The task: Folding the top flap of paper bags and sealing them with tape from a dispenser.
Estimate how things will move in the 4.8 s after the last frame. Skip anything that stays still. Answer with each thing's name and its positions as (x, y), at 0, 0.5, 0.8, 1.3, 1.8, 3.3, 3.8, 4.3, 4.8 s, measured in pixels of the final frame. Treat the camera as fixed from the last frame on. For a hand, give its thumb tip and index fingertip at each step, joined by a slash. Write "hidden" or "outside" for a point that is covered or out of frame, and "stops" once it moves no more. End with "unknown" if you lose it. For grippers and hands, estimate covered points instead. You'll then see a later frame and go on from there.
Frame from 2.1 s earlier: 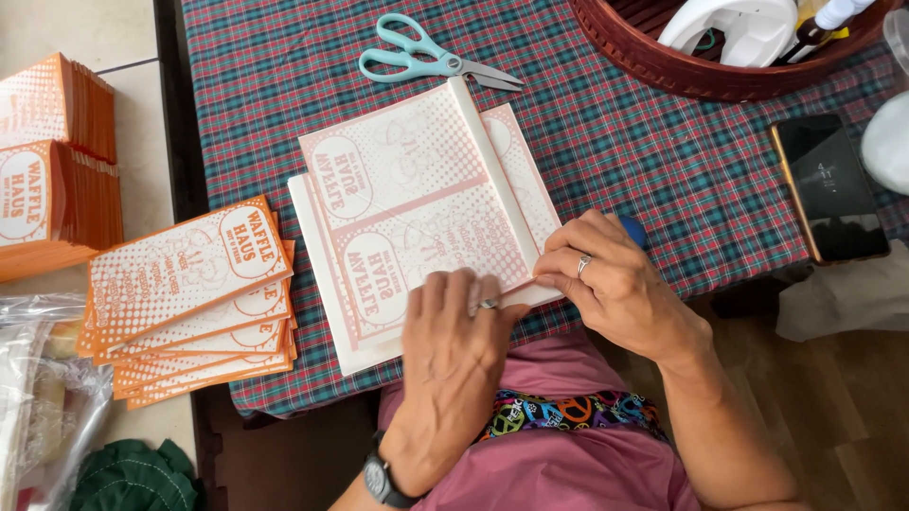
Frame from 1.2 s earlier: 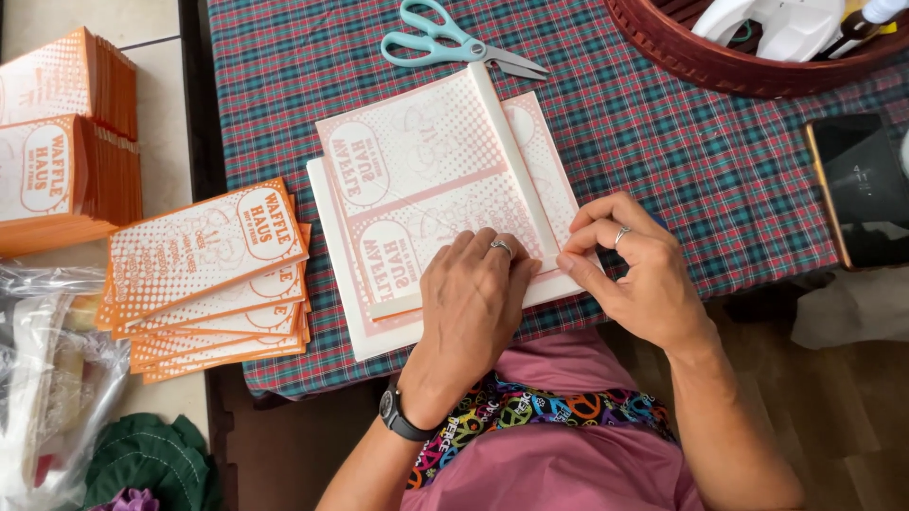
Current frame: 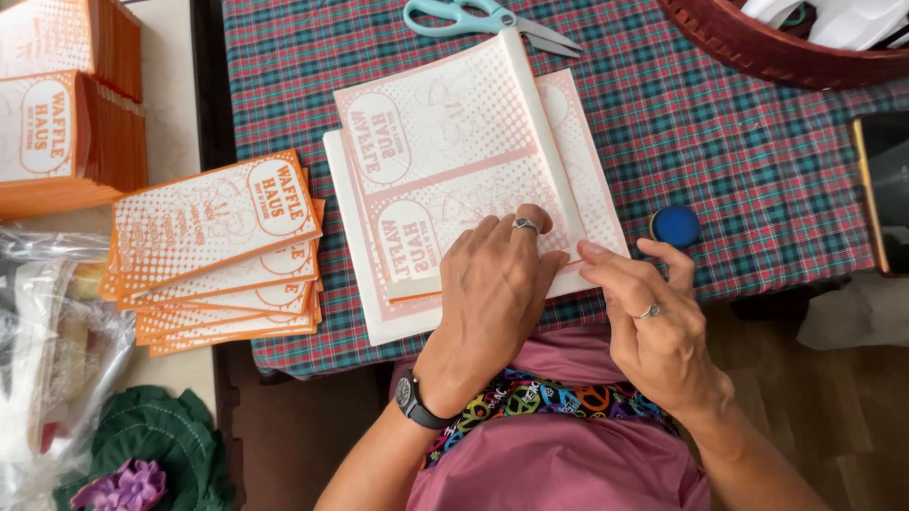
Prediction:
left hand: (556, 256)/(540, 228) (433, 293)/(409, 303) (417, 298)/(397, 310) (417, 299)/(399, 312) (401, 299)/(391, 311) (479, 305)/(443, 300) (373, 310)/(370, 300) (730, 235)/(731, 249) (737, 280)/(712, 285)
right hand: (607, 277)/(579, 269) (535, 308)/(528, 276) (534, 304)/(527, 278) (536, 302)/(527, 278) (543, 302)/(531, 275) (559, 296)/(519, 284) (554, 291)/(518, 282) (536, 331)/(518, 287) (527, 319)/(517, 291)

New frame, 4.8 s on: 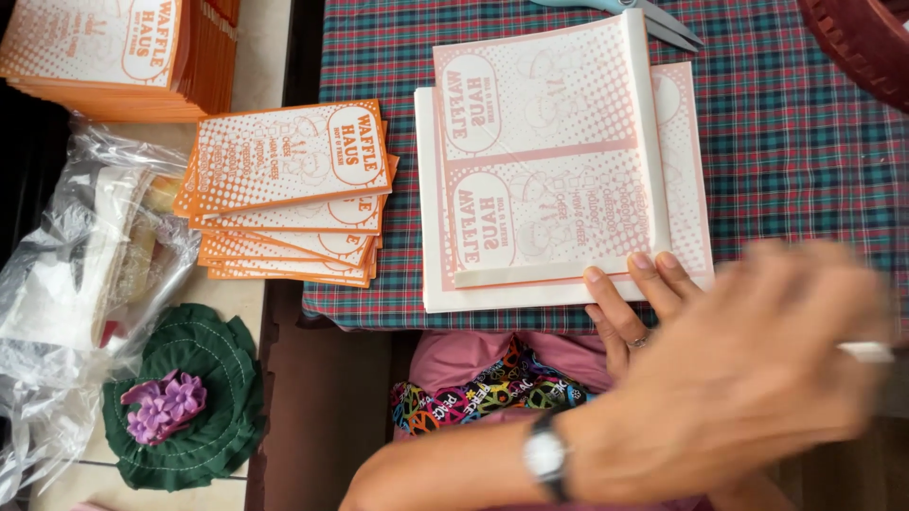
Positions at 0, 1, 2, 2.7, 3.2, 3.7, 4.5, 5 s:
orange and white Waffle Haus paper bag: (548, 153) (550, 146) (557, 151) (551, 151) (557, 147) (555, 201) (546, 361) (578, 410)
left hand: (870, 316)/(830, 317) (556, 291)/(549, 257) (633, 299)/(613, 249) (463, 279)/(458, 247) (397, 293)/(416, 245) (654, 381)/(685, 336) (637, 504)/outside (607, 382)/(612, 330)
right hand: (593, 311)/(593, 280) (630, 289)/(649, 280) (636, 300)/(678, 277) (634, 295)/(672, 273) (623, 299)/(664, 267) (671, 332)/(694, 327) (668, 323)/(668, 293) (616, 391)/(614, 360)

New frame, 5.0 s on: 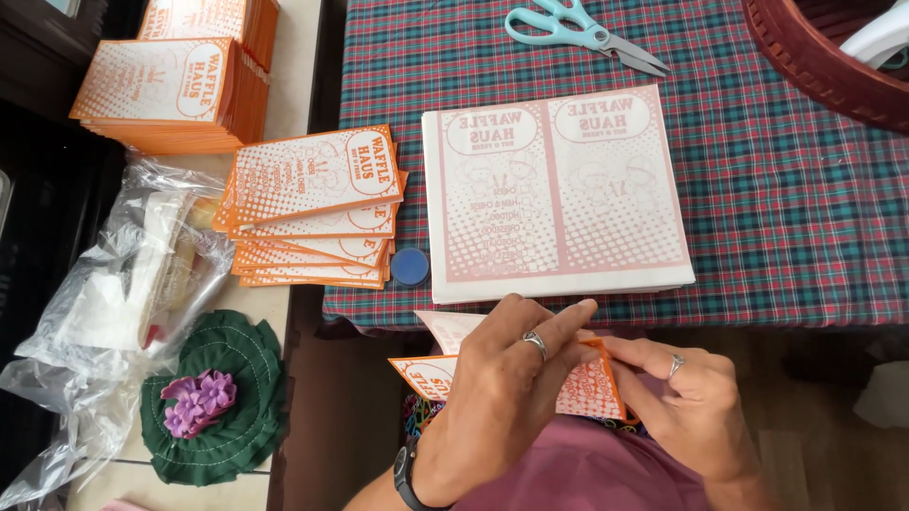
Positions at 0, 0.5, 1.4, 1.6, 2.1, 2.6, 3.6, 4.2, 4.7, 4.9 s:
orange and white Waffle Haus paper bag: (568, 380) (560, 379) (534, 370) (534, 369) (544, 373) (572, 179) (524, 179) (527, 179) stops
small round blue cap: (411, 265) (411, 265) (411, 265) (411, 265) (411, 265) (411, 265) (411, 265) (411, 265) (422, 260) (426, 283)
left hand: (589, 346)/(587, 296) (572, 340)/(575, 319) (525, 336)/(517, 327) (525, 336)/(517, 330) (521, 339)/(498, 375) (538, 317)/(571, 278) (505, 283)/(505, 282) (497, 271)/(503, 277) (509, 257)/(524, 276) (455, 269)/(441, 213)
right hand: (605, 369)/(601, 341) (596, 372)/(592, 341) (610, 386)/(609, 380) (611, 386)/(607, 380) (598, 387)/(612, 354) (742, 279)/(744, 272) (594, 259)/(584, 259) (475, 376)/(470, 364) (388, 426)/(386, 421) (397, 394)/(397, 394)

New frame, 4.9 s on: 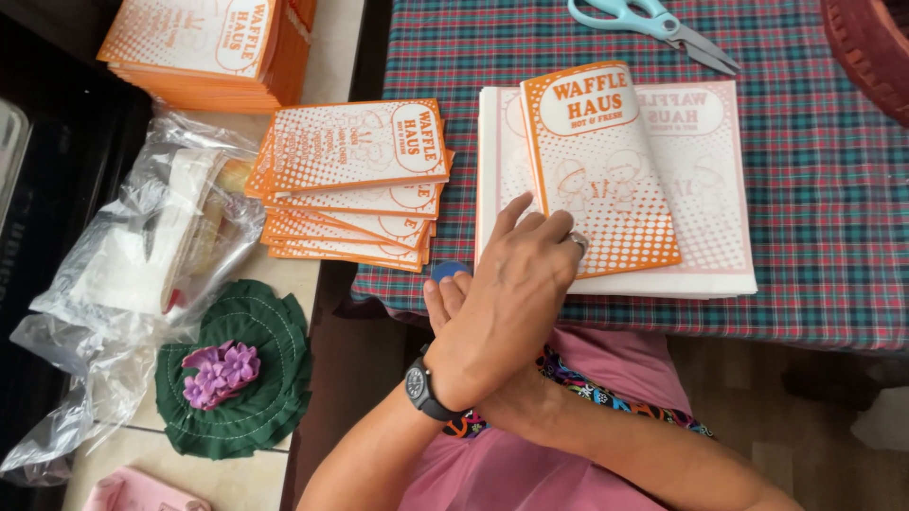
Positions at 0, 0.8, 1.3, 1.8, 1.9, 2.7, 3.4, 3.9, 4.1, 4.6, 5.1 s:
orange and white Waffle Haus paper bag: (596, 170) (593, 169) (599, 170) (592, 169) (591, 170) (609, 196) (609, 194) (611, 189) (607, 193) (358, 112) (357, 167)
small round blue cap: (450, 273) (592, 315) (716, 242) (670, 244) (669, 230) (660, 111) (747, 236) (762, 264) (855, 233) (858, 235) (874, 224)
left hand: (501, 262)/(495, 202) (564, 251)/(546, 271) (570, 256)/(559, 275) (569, 280)/(642, 251) (570, 279)/(641, 251) (563, 290)/(636, 275) (565, 285)/(638, 268) (562, 296)/(646, 263) (567, 297)/(648, 265) (235, 150)/(200, 133) (402, 216)/(388, 176)
right hand: (418, 384)/(416, 383) (570, 353)/(569, 320) (686, 254)/(699, 229) (646, 264)/(654, 228) (643, 247)/(653, 212) (632, 136)/(642, 98) (720, 253)/(728, 224) (738, 277)/(744, 250) (833, 234)/(854, 208) (817, 234)/(853, 209) (814, 233)/(839, 206)

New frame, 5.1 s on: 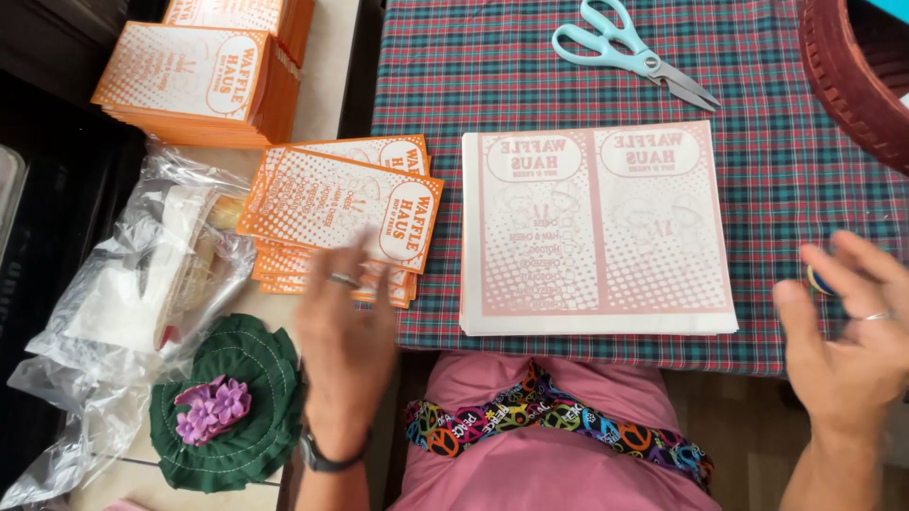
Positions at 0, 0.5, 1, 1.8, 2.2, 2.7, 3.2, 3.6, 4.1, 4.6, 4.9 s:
bunch of unfolded printed paper sheets: (595, 229) (591, 230) (592, 230) (591, 230) (591, 229) (612, 232) (635, 239) (640, 238) (650, 243) (661, 247) (658, 247)
left hand: (386, 261)/(371, 226) (522, 335)/(508, 299) (526, 331)/(506, 295) (553, 331)/(534, 298) (520, 301)/(480, 243) (552, 316)/(519, 255) (573, 327)/(541, 255) (551, 305)/(509, 241) (567, 313)/(519, 252) (574, 322)/(537, 250) (572, 313)/(520, 233)
right hand: (789, 276)/(812, 251) (695, 339)/(707, 301) (695, 332)/(708, 304) (699, 335)/(709, 307) (697, 294)/(726, 241) (710, 293)/(742, 248) (714, 291)/(767, 234) (712, 288)/(784, 229) (730, 292)/(800, 238) (776, 286)/(830, 235) (750, 294)/(803, 237)

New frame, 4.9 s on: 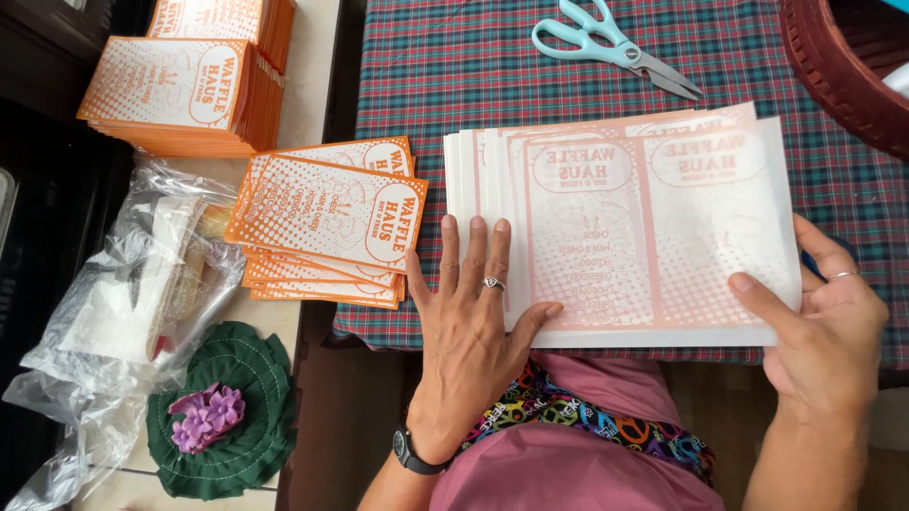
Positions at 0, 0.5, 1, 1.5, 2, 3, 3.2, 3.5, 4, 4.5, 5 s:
bunch of unfolded printed paper sheets: (648, 236) (656, 228) (636, 230) (632, 231) (648, 232) (669, 197) (685, 174) (668, 175) (668, 199) (651, 196) (536, 131)
left hand: (558, 304)/(502, 226) (512, 284)/(514, 233) (492, 279)/(481, 236) (495, 281)/(483, 235) (515, 271)/(450, 206) (543, 224)/(528, 222) (538, 222)/(529, 207) (536, 224)/(516, 245) (552, 231)/(539, 223) (534, 216)/(512, 243) (456, 189)/(450, 221)
right hand: (737, 278)/(789, 219) (737, 273)/(787, 238) (727, 272)/(750, 268) (719, 270)/(734, 256) (748, 280)/(789, 254) (717, 229)/(756, 213) (740, 223)/(798, 173) (715, 232)/(806, 156) (705, 230)/(809, 152) (694, 233)/(739, 183) (718, 228)/(712, 186)

